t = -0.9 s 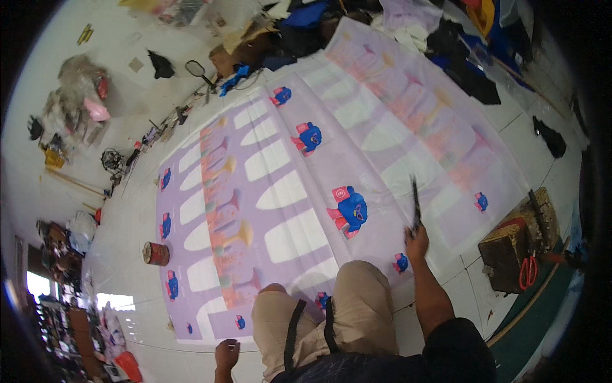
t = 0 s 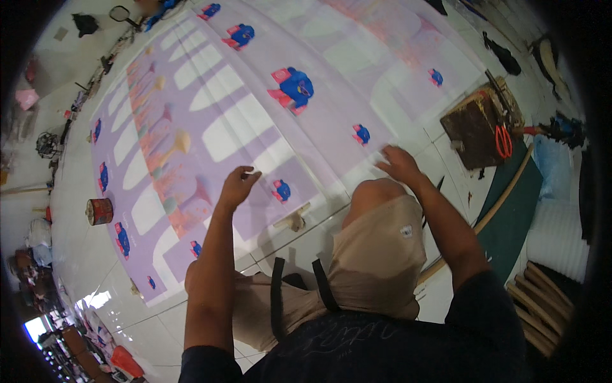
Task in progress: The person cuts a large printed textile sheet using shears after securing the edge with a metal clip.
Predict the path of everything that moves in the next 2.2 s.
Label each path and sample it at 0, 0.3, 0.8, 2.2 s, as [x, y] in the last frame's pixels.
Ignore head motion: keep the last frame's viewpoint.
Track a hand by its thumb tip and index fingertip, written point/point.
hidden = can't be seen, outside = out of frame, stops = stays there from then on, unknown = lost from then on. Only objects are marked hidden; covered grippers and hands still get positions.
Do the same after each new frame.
pale purple printed textile sheet with blue characters: [349, 77] [351, 97] [413, 108] [412, 103]
left hand: [261, 175]/[253, 171] [287, 182]/[278, 182] [312, 196]/[299, 183] [301, 179]/[284, 166]
right hand: [380, 167]/[384, 153] [336, 175]/[332, 153] [423, 75]/[427, 74] [361, 196]/[361, 194]

